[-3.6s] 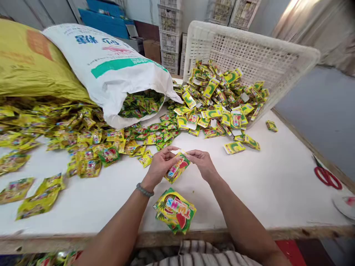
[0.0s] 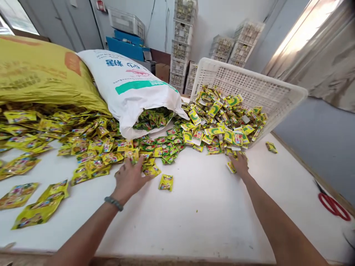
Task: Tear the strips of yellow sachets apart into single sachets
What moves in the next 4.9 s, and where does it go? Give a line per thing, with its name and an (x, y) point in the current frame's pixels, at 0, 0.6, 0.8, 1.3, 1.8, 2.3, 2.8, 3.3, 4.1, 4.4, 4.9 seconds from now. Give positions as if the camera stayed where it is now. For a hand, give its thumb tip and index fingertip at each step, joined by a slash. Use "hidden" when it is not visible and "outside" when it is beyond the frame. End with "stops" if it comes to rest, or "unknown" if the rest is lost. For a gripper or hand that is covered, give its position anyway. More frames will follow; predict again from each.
yellow-green candy box: (232, 166) (190, 170) (194, 167) (194, 167) (194, 167) (194, 167) (194, 167) (201, 167) (189, 180) (182, 187) (183, 189)
small yellow sachet: (166, 183) (170, 185) (166, 175) (163, 172) (163, 170) (173, 176) (182, 177) hidden hidden hidden hidden
small green sachet: hidden hidden hidden hidden hidden (181, 175) (189, 177) (211, 165) (194, 171) (196, 173) (193, 172)
left hand: (151, 172)/(141, 156) (169, 180)/(164, 181) (167, 171)/(161, 173) (166, 168)/(159, 167) (168, 172)/(160, 165) (178, 181)/(177, 170) (187, 184)/(182, 175) (198, 178)/(196, 164) unknown
right hand: (228, 154)/(229, 151) (189, 162)/(188, 156) (176, 161)/(169, 156) (171, 158)/(168, 159) (172, 155)/(167, 155) (184, 170)/(185, 172) (184, 178)/(187, 180) (209, 162)/(211, 166) (192, 170)/(191, 169) (193, 171)/(193, 173) (189, 172)/(192, 170)

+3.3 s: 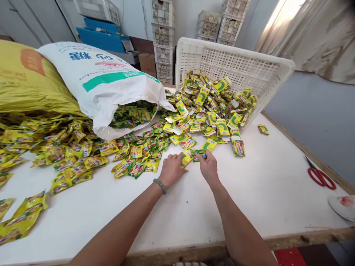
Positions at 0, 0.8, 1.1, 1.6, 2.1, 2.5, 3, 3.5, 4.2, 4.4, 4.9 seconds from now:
yellow-green candy box: (186, 159) (170, 175) (162, 183) (164, 185) (162, 184) (163, 183) (163, 183) (161, 178) (164, 183) (164, 184) (160, 184)
small green sachet: (199, 155) (180, 164) (182, 166) (179, 165) (177, 165) (174, 166) hidden hidden hidden hidden hidden
right hand: (196, 152)/(199, 156) (177, 163)/(177, 162) (179, 164)/(180, 165) (174, 166)/(179, 163) (176, 169)/(175, 165) (176, 167)/(176, 167) (170, 168)/(170, 172) (169, 169)/(170, 166) (171, 168)/(171, 169) (173, 169)/(172, 170) (168, 174)/(165, 171)

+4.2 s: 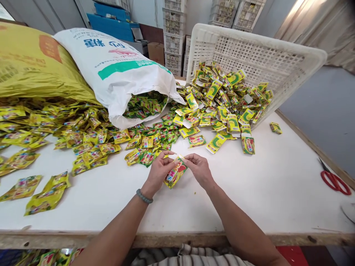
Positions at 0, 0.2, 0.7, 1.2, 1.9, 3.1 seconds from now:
yellow-green candy box: (175, 173) (176, 174) (171, 174) (182, 201) stops
yellow-green candy box: (196, 140) (196, 140) (196, 140) (193, 140) (131, 150) (161, 174)
left hand: (181, 161)/(174, 154) (181, 162)/(176, 154) (177, 158)/(173, 153) (183, 167)/(180, 168) (129, 142)/(124, 143) (172, 162)/(166, 158)
right hand: (182, 160)/(182, 161) (184, 161)/(183, 162) (180, 165)/(176, 162) (193, 148)/(192, 136) (158, 157)/(160, 144) (183, 149)/(181, 145)

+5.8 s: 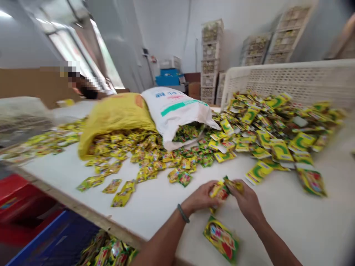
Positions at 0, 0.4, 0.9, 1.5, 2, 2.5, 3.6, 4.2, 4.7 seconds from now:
yellow-green candy box: (219, 194) (217, 195) (215, 196) (215, 195) (217, 196) (215, 194) (215, 197) (216, 200) (215, 202)
small yellow sachet: (238, 187) (241, 183) (235, 185) (237, 185) (232, 181) (225, 182) hidden hidden hidden
left hand: (227, 207)/(226, 188) (224, 195)/(220, 182) (225, 194)/(221, 183) (222, 189)/(217, 181) (225, 194)/(222, 183) (222, 191)/(219, 181) (221, 194)/(218, 186) (222, 193)/(219, 187) (222, 191)/(219, 187)
right hand: (228, 185)/(229, 186) (234, 181)/(236, 182) (228, 184)/(234, 189) (234, 184)/(237, 185) (230, 180)/(234, 185) (228, 182)/(229, 183) (225, 187)/(225, 184) (225, 189)/(225, 190) (220, 192)/(222, 200)

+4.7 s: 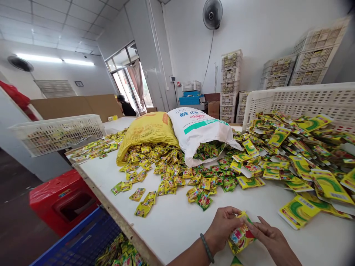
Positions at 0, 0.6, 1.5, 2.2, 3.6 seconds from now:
left hand: (250, 222)/(245, 217) (259, 239)/(250, 213) (252, 218)/(241, 207) (251, 219)/(246, 210) (242, 209)/(237, 203)
right hand: (246, 224)/(249, 236) (255, 222)/(251, 221) (254, 216)/(250, 218) (256, 224)/(249, 220) (245, 222)/(244, 207)

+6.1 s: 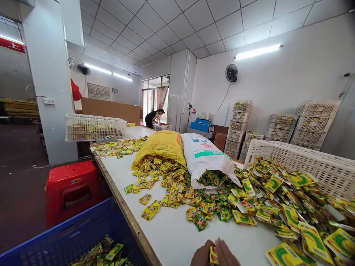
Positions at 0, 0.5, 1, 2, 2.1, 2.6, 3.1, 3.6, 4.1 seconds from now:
yellow-green candy box: (214, 258) (189, 230) hidden hidden hidden hidden hidden hidden hidden
yellow-green candy box: (214, 253) (191, 221) hidden hidden hidden hidden hidden hidden hidden
small green sachet: (200, 222) (200, 222) (200, 222) (201, 239) (203, 238) (205, 231) (208, 235) (211, 239) hidden
small yellow sachet: hidden hidden hidden (212, 217) (212, 217) (214, 222) (215, 223) (217, 232) hidden
yellow-green candy box: (284, 256) (284, 256) (284, 256) (284, 256) (284, 256) (284, 256) (284, 256) (284, 256) (278, 247)
left hand: outside/(216, 252) (194, 233)/(191, 224) (121, 233)/(113, 227) (202, 233)/(197, 226) (203, 235)/(199, 228) (207, 224)/(202, 224) unknown

